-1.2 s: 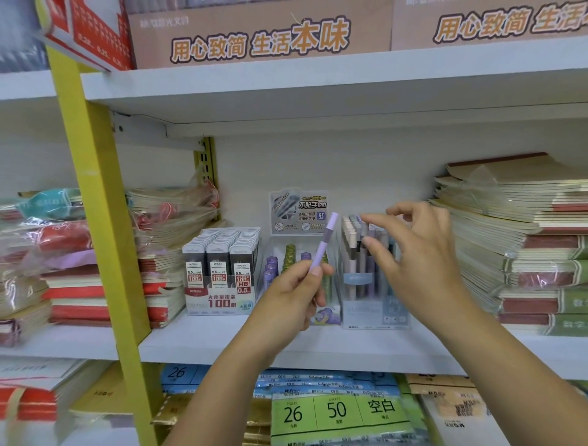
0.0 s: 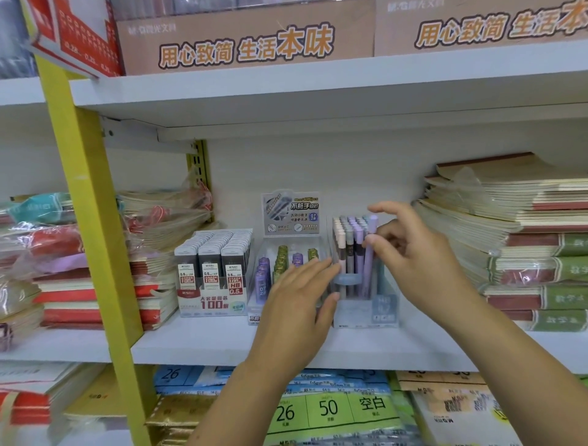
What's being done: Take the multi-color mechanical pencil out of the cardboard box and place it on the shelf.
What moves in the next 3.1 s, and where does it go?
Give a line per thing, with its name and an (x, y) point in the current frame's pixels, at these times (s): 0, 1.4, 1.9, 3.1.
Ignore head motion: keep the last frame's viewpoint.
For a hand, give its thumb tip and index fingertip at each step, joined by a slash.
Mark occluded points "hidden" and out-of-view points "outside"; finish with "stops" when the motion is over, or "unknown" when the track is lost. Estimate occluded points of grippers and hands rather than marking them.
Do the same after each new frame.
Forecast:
purple mechanical pencil: (369, 250) (359, 258) stops
left hand: (337, 291)/(340, 257) (310, 310)/(308, 260) (306, 306)/(300, 251) (213, 258)/(207, 227)
right hand: (366, 238)/(364, 213) (350, 305)/(350, 256) (341, 291)/(358, 231) (220, 248)/(216, 225)

